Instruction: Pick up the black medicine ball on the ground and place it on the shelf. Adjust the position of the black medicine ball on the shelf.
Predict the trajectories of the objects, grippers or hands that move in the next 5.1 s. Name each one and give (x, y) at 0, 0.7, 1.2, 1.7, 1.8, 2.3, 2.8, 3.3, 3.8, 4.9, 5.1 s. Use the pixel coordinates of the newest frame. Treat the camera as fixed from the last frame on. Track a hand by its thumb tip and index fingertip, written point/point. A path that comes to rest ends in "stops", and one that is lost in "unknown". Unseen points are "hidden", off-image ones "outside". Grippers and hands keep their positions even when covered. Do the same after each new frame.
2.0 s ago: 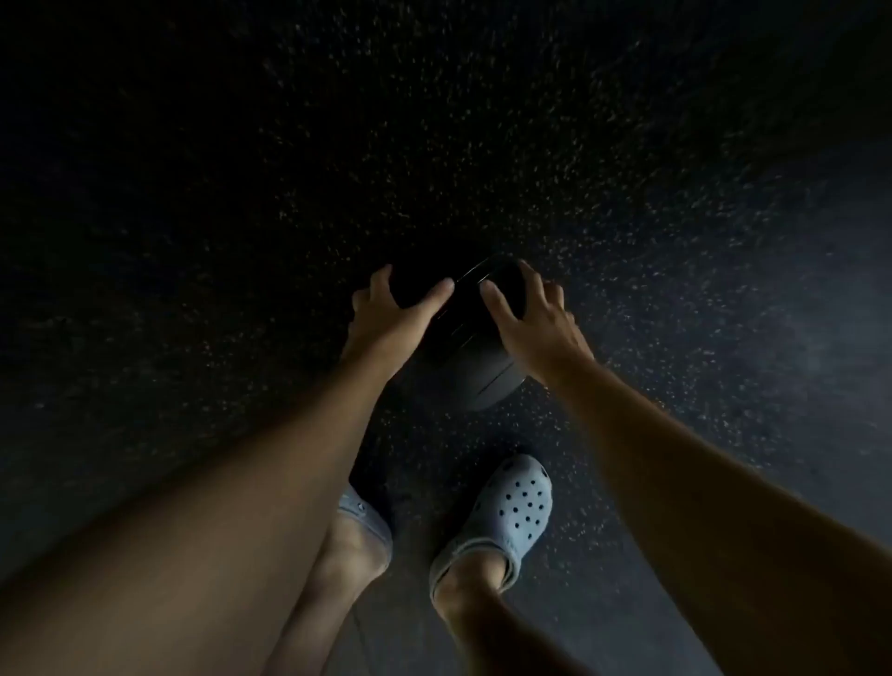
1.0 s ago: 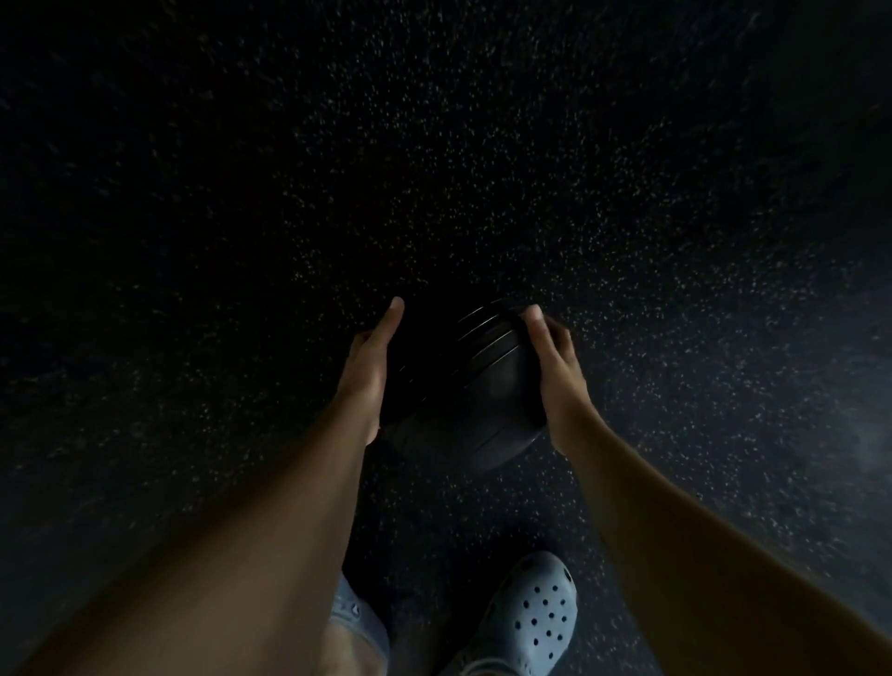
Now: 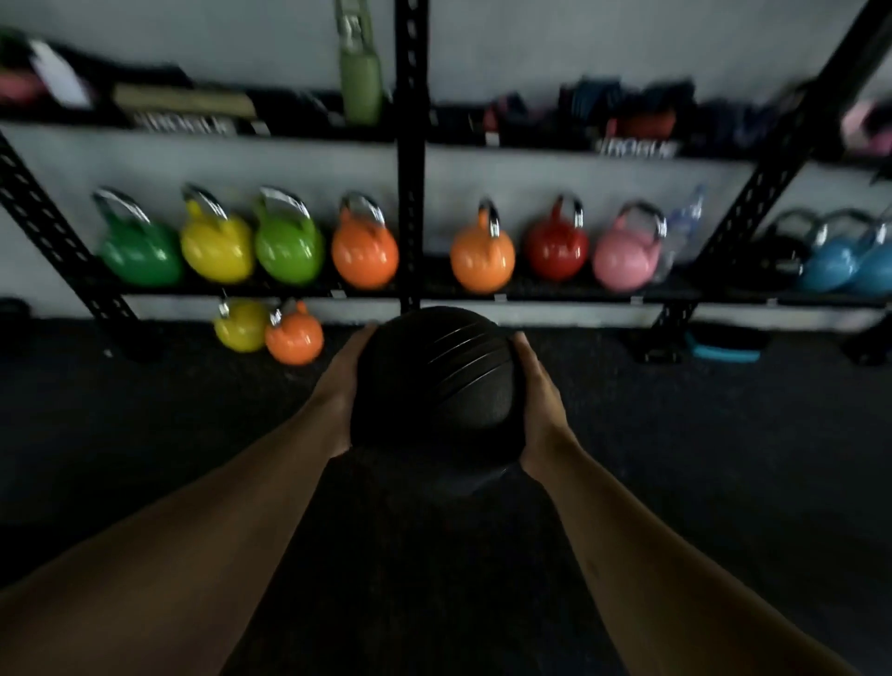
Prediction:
small black ribbed medicine ball: (439, 399) hidden outside outside outside outside outside outside stops

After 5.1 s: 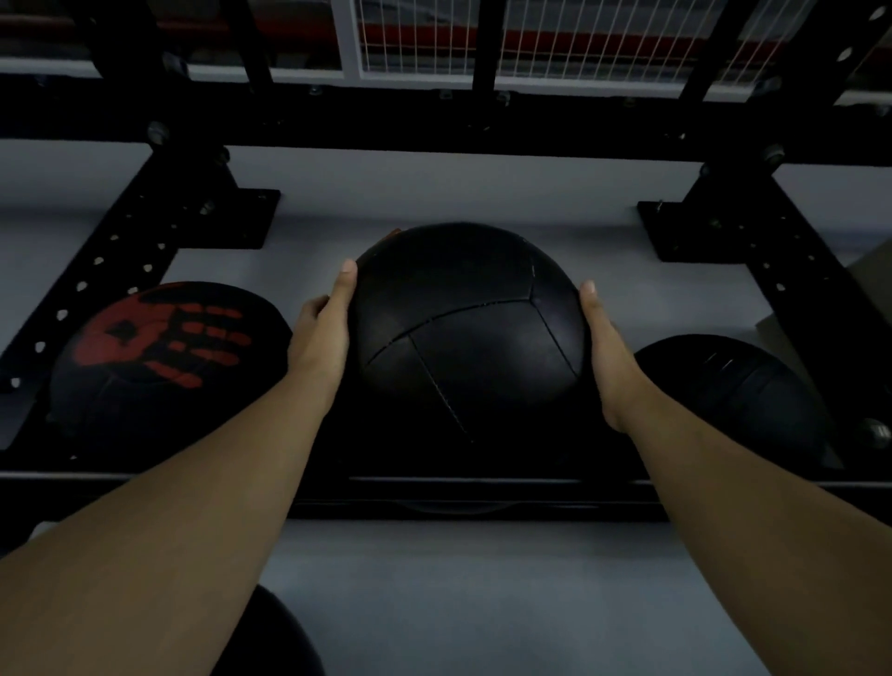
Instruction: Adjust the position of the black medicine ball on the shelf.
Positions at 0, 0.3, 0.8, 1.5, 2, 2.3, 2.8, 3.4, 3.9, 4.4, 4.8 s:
black 4KG medicine ball with orange tab: (467, 348) (465, 354) (469, 309) (564, 186) (653, 250) (819, 476) outside outside outside outside outside
left hand: (351, 259)/(353, 294) (357, 261)/(361, 297) (322, 235)/(372, 267) (307, 55)/(336, 158) (265, 111)/(309, 247) unknown
right hand: (575, 284)/(547, 311) (569, 287)/(543, 315) (611, 238)/(577, 270) (882, 80)/(739, 157) outside/(836, 259) outside outside outside outside/(685, 613) (639, 671)/(641, 601) outside/(671, 626)

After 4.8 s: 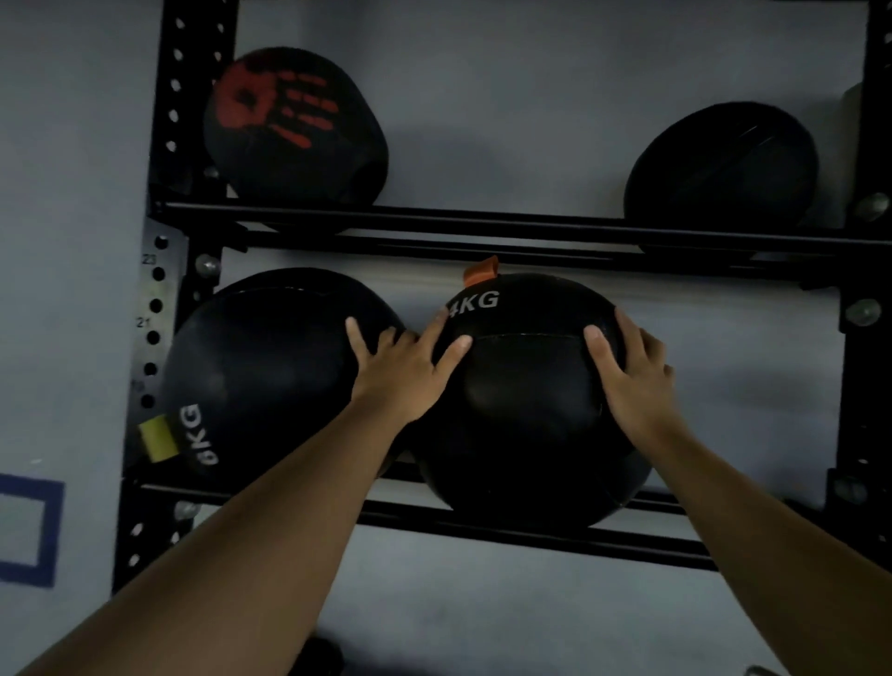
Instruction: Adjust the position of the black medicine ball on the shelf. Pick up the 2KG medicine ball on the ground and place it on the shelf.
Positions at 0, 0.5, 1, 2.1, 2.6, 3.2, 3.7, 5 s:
left hand: (460, 337)/(442, 310) (139, 579)/(166, 515) unknown
right hand: (591, 328)/(618, 311) (228, 538)/(253, 489) unknown

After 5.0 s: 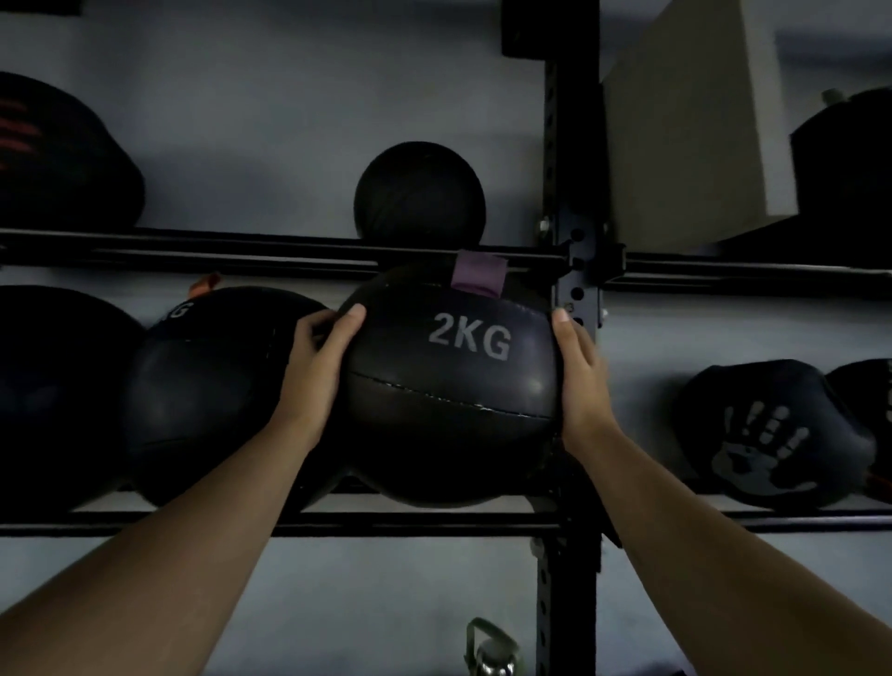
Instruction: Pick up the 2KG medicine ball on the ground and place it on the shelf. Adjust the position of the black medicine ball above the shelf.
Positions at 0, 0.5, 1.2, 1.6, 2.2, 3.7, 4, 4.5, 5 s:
small black ribbed medicine ball: (420, 203) (420, 203) (420, 203) (420, 203) (420, 203) (328, 198) (333, 199) (274, 200) (264, 195)
black 2KG medicine ball with purple tab: (449, 383) (470, 423) (466, 426) (464, 413) (464, 413) (464, 413) (464, 413) hidden hidden
left hand: (369, 304)/(354, 308) (435, 346)/(428, 332) (464, 350)/(447, 332) (447, 325)/(437, 308) (355, 177)/(342, 143) (276, 137)/(294, 136) (293, 141)/(286, 139) (207, 137)/(219, 118) (179, 138)/(201, 136)
right hand: (557, 316)/(540, 320) (554, 366)/(542, 361) (490, 343)/(508, 343) (489, 305)/(504, 322) (427, 150)/(456, 140) (306, 132)/(308, 114) (336, 137)/(381, 179) (256, 119)/(278, 129) (273, 142)/(291, 169)

